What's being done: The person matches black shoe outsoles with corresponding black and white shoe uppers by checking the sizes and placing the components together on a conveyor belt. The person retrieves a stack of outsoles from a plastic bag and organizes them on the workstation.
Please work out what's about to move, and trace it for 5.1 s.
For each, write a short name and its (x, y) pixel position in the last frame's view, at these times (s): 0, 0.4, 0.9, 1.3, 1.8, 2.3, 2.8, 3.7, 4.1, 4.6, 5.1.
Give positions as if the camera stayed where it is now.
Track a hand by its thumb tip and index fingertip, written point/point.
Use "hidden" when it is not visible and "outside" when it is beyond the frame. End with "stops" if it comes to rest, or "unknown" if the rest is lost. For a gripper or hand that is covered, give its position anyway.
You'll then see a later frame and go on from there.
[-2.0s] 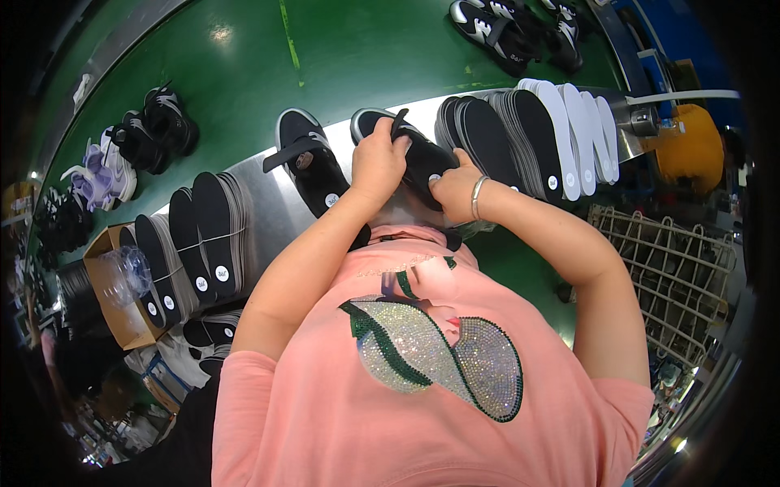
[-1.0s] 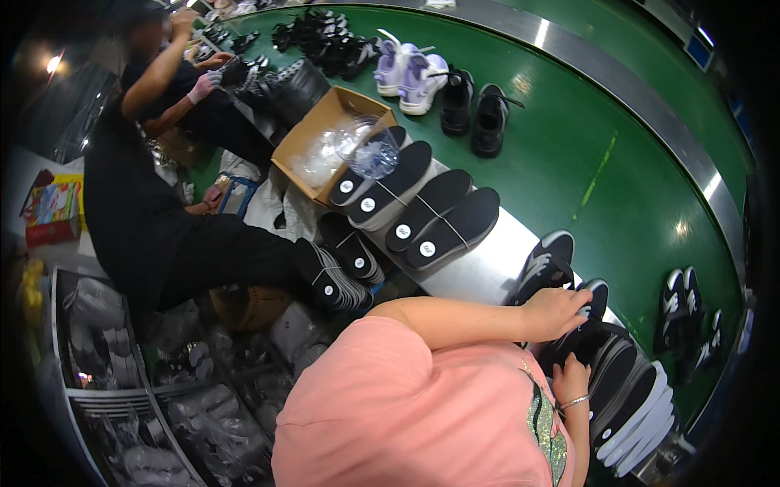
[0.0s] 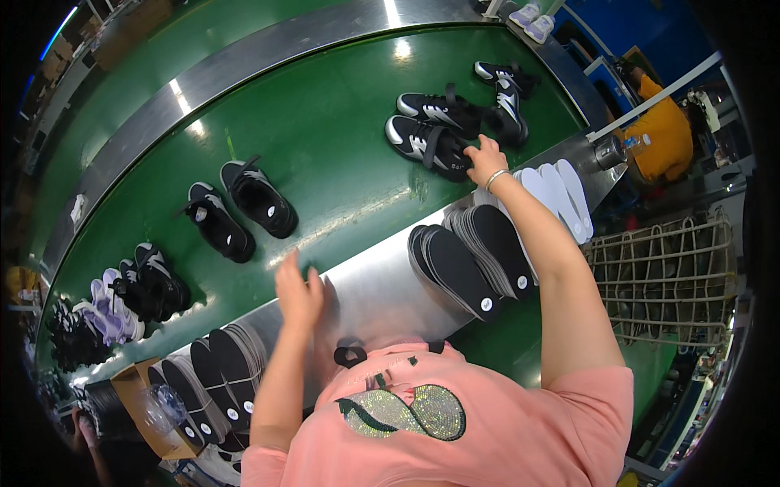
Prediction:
black and grey strap sneaker: (427, 146) (425, 136) (333, 259) (335, 302) (352, 307) (348, 307) (349, 306) (345, 302) (345, 300) (349, 301) (329, 305)
black and grey strap sneaker: (439, 113) (437, 106) (358, 213) (374, 281) stops
black insole with size sticker: (461, 270) (461, 270) (461, 270) (461, 270) (456, 252) (380, 313) (384, 311) (364, 291) (365, 305) (371, 320) (356, 325)
small clear plastic piece: hidden hidden hidden hidden hidden hidden hidden hidden hidden (354, 291) (373, 297)
left hand: (312, 272)/(293, 250) (349, 301)/(336, 283) (368, 263)/(327, 235) (367, 302)/(341, 273) (343, 275)/(344, 269) (342, 276)/(345, 271) (341, 274)/(341, 268) (338, 268)/(338, 269) (338, 269)/(337, 269) (335, 272)/(340, 275) (347, 301)/(338, 281)
right hand: (471, 173)/(465, 155) (474, 158)/(470, 144) (391, 272)/(391, 251) (406, 332)/(399, 306) (456, 273)/(469, 254) (398, 327)/(401, 322) (415, 325)/(416, 315) (382, 309)/(376, 301) (399, 325)/(395, 320) (348, 293)/(354, 299) (391, 302)/(392, 307)

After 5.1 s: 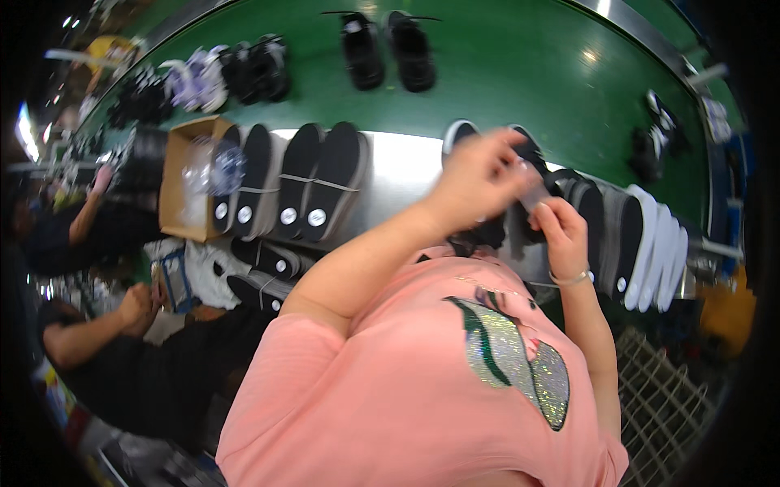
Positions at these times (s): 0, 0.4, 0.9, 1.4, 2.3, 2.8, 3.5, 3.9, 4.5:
black and grey strap sneaker: (531, 164) (531, 164) (531, 164) (534, 195) (529, 191) (528, 190) (528, 199) (532, 204) (533, 204)
black insole with size sticker: (629, 241) (629, 241) (629, 241) (637, 216) (546, 217) (543, 207) (537, 213) (538, 224) (539, 224)
small clear plastic piece: (531, 189) (205, 142) hidden hidden hidden hidden hidden hidden hidden
left hand: (515, 171)/(513, 150) (208, 134)/(205, 129) (526, 203)/(539, 151) (537, 184)/(537, 167) (541, 191)/(534, 177) (541, 192)/(534, 179) (541, 189)/(533, 174) stops
right hand: (538, 208)/(532, 214) (557, 231)/(564, 223) (569, 229)/(580, 216) (623, 242)/(628, 244) (542, 247)/(551, 240) (533, 233)/(534, 229) (539, 244)/(535, 236) (538, 263)/(536, 253) (556, 209)/(550, 215)

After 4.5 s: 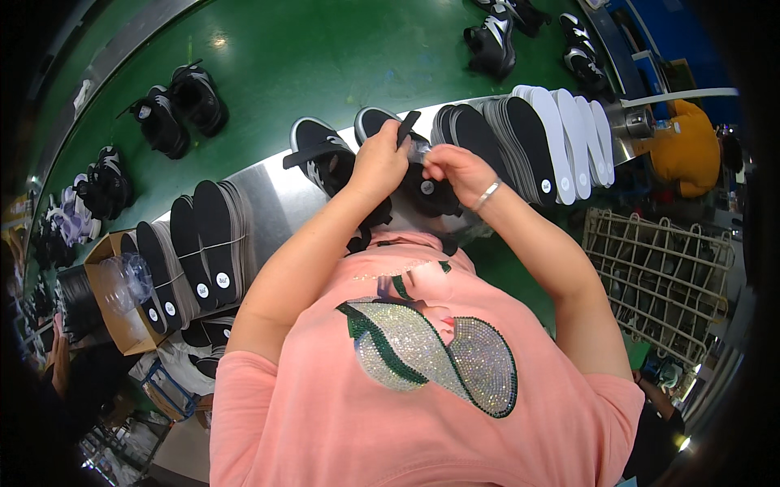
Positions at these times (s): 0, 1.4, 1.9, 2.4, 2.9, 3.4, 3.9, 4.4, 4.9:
black and grey strap sneaker: (327, 162) (309, 161) (205, 116) stops
black and grey strap sneaker: (411, 162) (367, 169) (250, 96) stops
black and grey strap sneaker: (491, 47) (491, 47) (477, 21) (460, 25) (461, 33) (461, 33) (454, 32) (380, 38) (345, 152)
black and grey strap sneaker: (514, 12) (514, 12) (514, 12) (514, 12) (514, 12) outside outside outside (392, 119)
black sneaker with white markings: (584, 68) (584, 68) (584, 68) (584, 68) (590, 67) (531, 44) stops
black insole with size sticker: (423, 180) (377, 189) (269, 100) (269, 100) (269, 100) (269, 100) (269, 100) (269, 100) hidden
left hand: (407, 140)/(398, 132) (362, 182)/(342, 138) (285, 95)/(266, 68) (358, 163)/(347, 139) (358, 161)/(346, 139) (358, 167)/(348, 143) (366, 163)/(355, 139) (372, 122)/(348, 100) (369, 175)/(359, 147)
right hand: (433, 157)/(430, 165) (395, 204)/(398, 179) (453, 54)/(475, 40) (468, 43)/(470, 24) (544, 56)/(565, 48) (530, 24)/(534, 15) (492, 39)/(487, 32) (435, 55)/(439, 44) (409, 185)/(412, 172)

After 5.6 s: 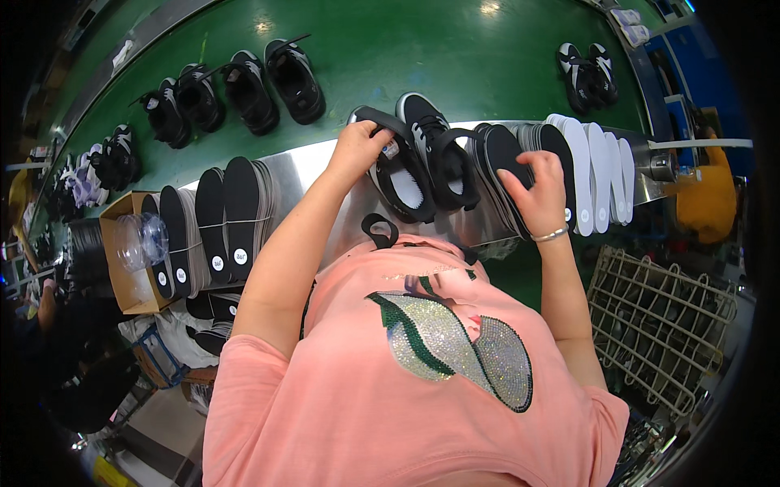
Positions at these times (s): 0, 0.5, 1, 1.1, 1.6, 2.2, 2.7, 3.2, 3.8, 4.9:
black and grey strap sneaker: (394, 168) (394, 168) (389, 167) (387, 165) (386, 163) (381, 170) (384, 168) (386, 171) (348, 157) (348, 157)
black insole with size sticker: (507, 164) (513, 163) (405, 185) (396, 181) (401, 181) (399, 174) (403, 179) (405, 196) hidden (353, 182)
small clear plastic piece: hidden hidden (390, 150) (391, 149) (388, 151) (384, 154) (384, 155) (388, 157) (417, 190) hidden
left hand: (392, 133)/(388, 136) (392, 131)/(384, 137) (386, 133)/(380, 138) (384, 135)/(378, 141) (378, 139)/(376, 135) (379, 134)/(378, 138) (379, 132)/(375, 137) (382, 133)/(381, 140) (405, 177)/(396, 153) (436, 163)/(429, 135)
right hand: (508, 175)/(524, 162) (511, 191)/(529, 174) (431, 208)/(431, 201) (413, 197)/(414, 191) (419, 211)/(422, 200) (407, 196)/(405, 191) (421, 217)/(416, 203) (388, 160)/(388, 171) (426, 187)/(422, 191) (545, 182)/(565, 169)

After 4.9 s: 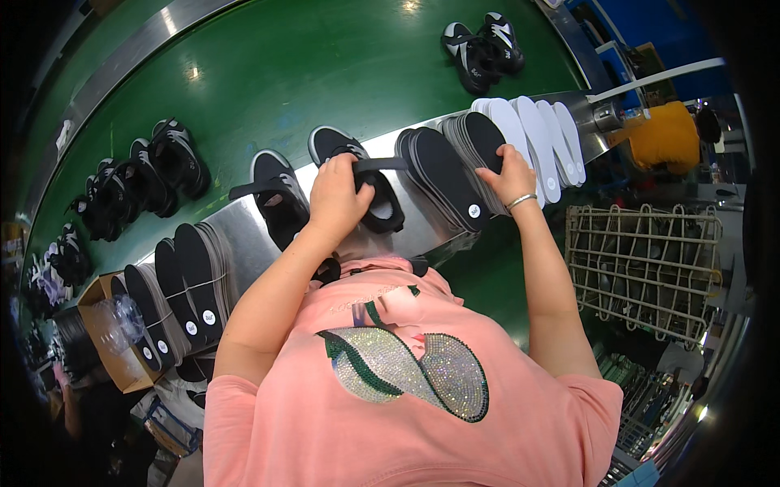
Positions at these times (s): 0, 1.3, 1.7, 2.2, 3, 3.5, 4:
black and grey strap sneaker: (360, 178) (358, 182) (358, 186) (366, 189) (365, 192) (352, 196) (365, 195)
black insole with size sticker: (486, 144) (380, 193) (377, 193) (383, 203) (386, 215) (383, 209) (381, 203)
small clear plastic piece: hidden (362, 184) (363, 179) (365, 178) (368, 182) (395, 180) (100, 324)
left hand: (365, 185)/(351, 159) (351, 172)/(347, 172) (352, 169)/(346, 167) (354, 169)/(347, 165) (357, 171)/(352, 170) (384, 188)/(365, 160) (101, 321)/(96, 325)
right hand: (482, 171)/(500, 152) (380, 210)/(379, 208) (387, 215)/(385, 211) (407, 231)/(409, 230) (374, 183)/(376, 197) (410, 190)/(406, 199) (404, 212)/(403, 187)

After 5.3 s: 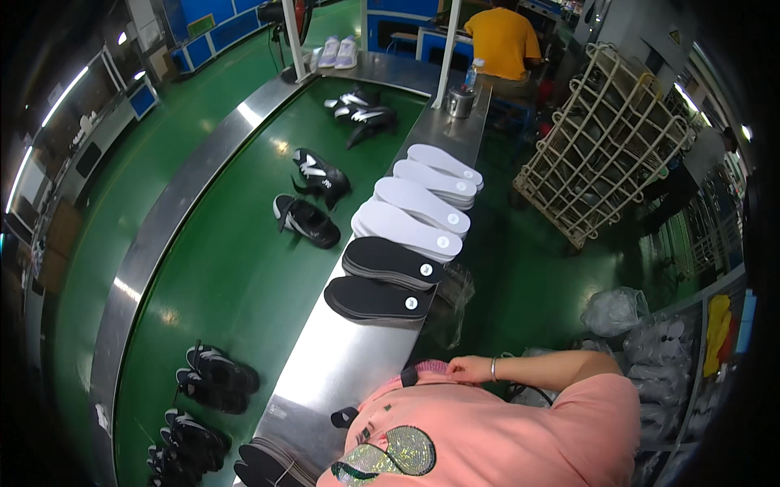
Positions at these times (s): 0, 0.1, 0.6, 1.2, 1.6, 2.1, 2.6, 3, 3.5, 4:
left hand: (321, 444)/(322, 445) (347, 434)/(348, 436) (378, 468)/(381, 470) outside (405, 423)/(410, 427) (440, 363)/(435, 366) (516, 362)/(511, 362) (584, 368)/(580, 365) (582, 389)/(579, 382) (482, 357)/(478, 360)
right hand: (447, 379)/(449, 377) (460, 382)/(468, 390) (457, 350)/(456, 358) (458, 329)/(459, 337) (499, 362)/(494, 366) (531, 390)/(527, 394) (653, 394)/(652, 393) (624, 424)/(621, 425) (582, 419)/(579, 419) (539, 385)/(540, 384)

